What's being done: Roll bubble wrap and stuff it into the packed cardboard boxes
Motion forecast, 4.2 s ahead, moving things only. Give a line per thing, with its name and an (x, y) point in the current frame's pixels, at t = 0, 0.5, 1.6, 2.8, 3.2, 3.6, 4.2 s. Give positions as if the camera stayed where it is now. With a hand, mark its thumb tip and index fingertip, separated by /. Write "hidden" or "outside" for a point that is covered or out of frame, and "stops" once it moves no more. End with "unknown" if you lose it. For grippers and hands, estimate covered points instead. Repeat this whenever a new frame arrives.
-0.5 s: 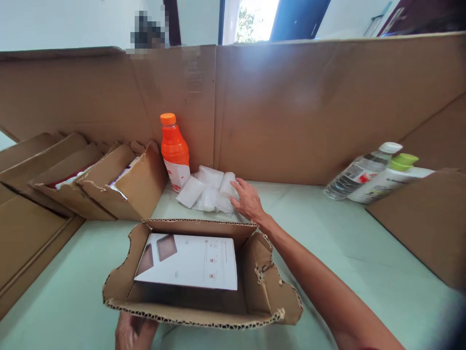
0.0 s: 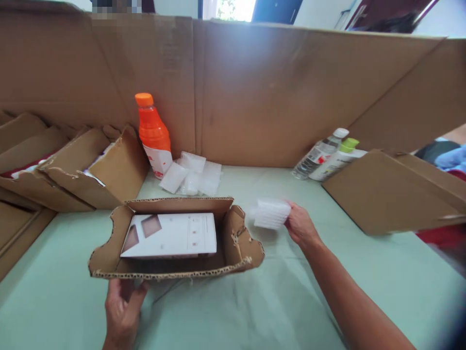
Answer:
cardboard box containing a white carton: (177, 241) (182, 250) (191, 205) stops
bubble wrap strip: (271, 214) (277, 246) (255, 240) (214, 307) (216, 307) (213, 308) (209, 340)
left hand: (144, 276)/(130, 256) (147, 276)/(137, 257) (175, 319)/(174, 292) outside outside outside/(179, 335) outside
right hand: (277, 200)/(272, 201) (247, 283)/(241, 257) (275, 245)/(267, 240) (241, 271)/(239, 277) (245, 281)/(240, 266) (221, 320)/(223, 321) outside

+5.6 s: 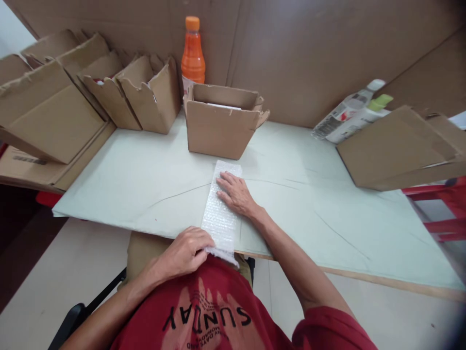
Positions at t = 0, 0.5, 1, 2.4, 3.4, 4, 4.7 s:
bubble wrap strip: (222, 212) (225, 201) (224, 199) (226, 206) (224, 207) (216, 212) (222, 217)
left hand: (203, 249)/(216, 252) (211, 220)/(218, 206) (207, 223)/(216, 212) (209, 221)/(216, 208) (210, 208)/(213, 197) (215, 217)/(214, 201) (210, 223)/(214, 202)
right hand: (218, 191)/(215, 181) (236, 223)/(232, 212) (238, 223)/(238, 211) (234, 226)/(229, 217) (228, 226)/(226, 214) (224, 220)/(221, 215) (226, 214)/(224, 204)

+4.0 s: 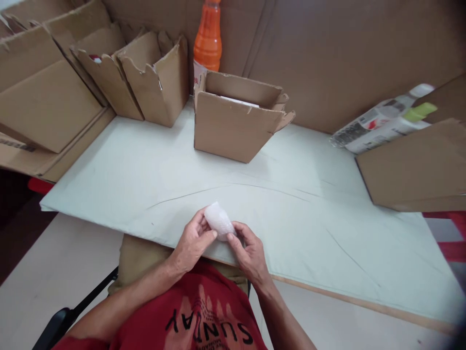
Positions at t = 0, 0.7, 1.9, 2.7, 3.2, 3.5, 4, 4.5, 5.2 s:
cardboard box containing a white carton: (239, 117) (239, 117) (239, 117) (239, 117) (239, 117) (239, 117) (296, 169) (306, 186) (312, 186)
bubble wrap strip: (219, 221) (225, 228) (333, 81) (273, 115) (267, 120) (268, 119) (327, 181) (334, 204) (337, 205)
left hand: (218, 230)/(218, 210) (211, 233)/(218, 210) (212, 105)/(223, 67) (211, 113)/(223, 90) (212, 111)/(216, 79) (206, 124)/(194, 97) (252, 165)/(252, 147) (241, 185)/(236, 170) (256, 189)/(244, 171)
right hand: (228, 233)/(225, 226) (231, 229)/(230, 216) (367, 61)/(362, 63) (281, 102)/(284, 104) (283, 98)/(281, 105) (275, 143)/(280, 134) (300, 204)/(303, 210) (310, 234)/(332, 213) (312, 239)/(361, 203)

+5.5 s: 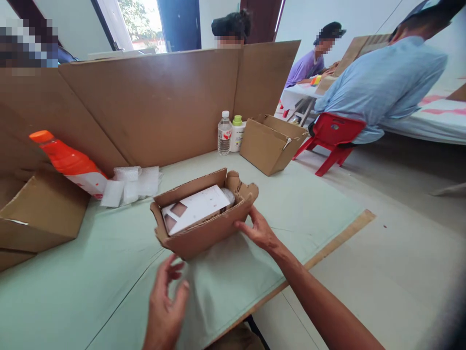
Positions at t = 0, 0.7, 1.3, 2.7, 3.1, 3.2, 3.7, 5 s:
cardboard box containing a white carton: (204, 214) (234, 216) (246, 213) hidden hidden hidden hidden (284, 179)
bubble wrap strip: (228, 196) (220, 185) (221, 189) hidden hidden hidden hidden hidden
cardboard box containing purple and white packs: (42, 212) (42, 212) (42, 212) (42, 212) (42, 212) (47, 201) (40, 259) (103, 244)
left hand: (185, 278)/(178, 256) (220, 278)/(203, 246) (252, 287)/(234, 247) (176, 306)/(185, 278) outside (2, 209)/outside outside (79, 275)/(62, 273)
right hand: (234, 219)/(235, 197) (257, 251)/(255, 230) (243, 260)/(292, 233) (205, 281)/(193, 269) (167, 320)/(157, 310) (168, 315)/(157, 308) (165, 303)/(153, 298) (161, 236)/(146, 223)

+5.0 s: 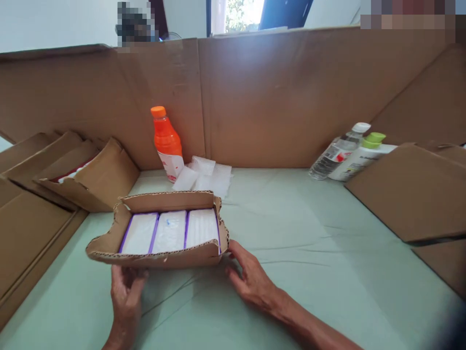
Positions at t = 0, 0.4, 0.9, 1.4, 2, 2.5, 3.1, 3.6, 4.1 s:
cardboard box containing purple and white packs: (164, 233) (157, 238) (158, 237) (165, 230) (169, 230) (183, 221) (189, 198) stops
bubble wrap strip: (221, 181) (221, 181) (220, 181) (247, 188) (256, 259) (256, 259) (256, 259) (256, 259) (246, 293)
left hand: (145, 265)/(132, 253) (146, 264)/(130, 250) (145, 265)/(133, 256) (145, 264)/(132, 253) (140, 263)/(124, 250) (157, 252)/(146, 239) (169, 221)/(153, 207) (170, 330)/(167, 298) outside/(172, 306)
right hand: (231, 265)/(217, 240) (221, 196)/(217, 189) (224, 191)/(220, 185) (270, 199)/(263, 196) (262, 292)/(252, 266) (223, 258)/(223, 228) (220, 223)/(222, 200) (287, 315)/(269, 290) outside/(215, 346)

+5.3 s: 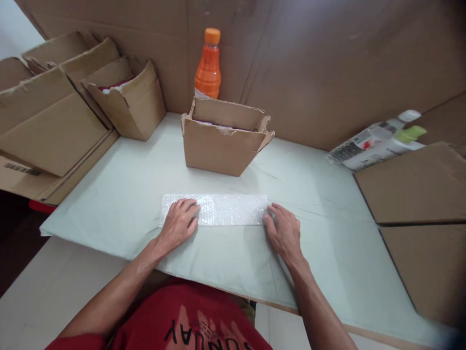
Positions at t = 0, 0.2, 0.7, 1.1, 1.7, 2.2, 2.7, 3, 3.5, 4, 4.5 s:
cardboard box containing purple and white packs: (224, 138) (224, 138) (224, 138) (224, 138) (224, 138) (224, 138) (222, 141) (224, 153) (227, 155) stops
bubble wrap strip: (217, 210) (215, 211) (215, 214) (198, 208) (197, 208) (198, 209) (197, 210) (197, 210) (196, 210) (198, 214) (244, 115)
left hand: (193, 217)/(202, 210) (205, 220)/(214, 213) (222, 221)/(222, 207) (183, 204)/(185, 193) (182, 206)/(186, 196) (185, 208)/(189, 205) (185, 208)/(188, 204) (177, 205)/(181, 198) (172, 208)/(170, 206) (171, 208)/(169, 203) (203, 110)/(212, 115)
right hand: (263, 213)/(262, 207) (260, 209)/(263, 208) (250, 214)/(262, 193) (213, 209)/(208, 199) (212, 211)/(207, 207) (235, 175)/(232, 164) (235, 147)/(232, 149) (245, 160)/(240, 153) (218, 206)/(223, 210) (223, 212)/(216, 197) (279, 123)/(266, 114)

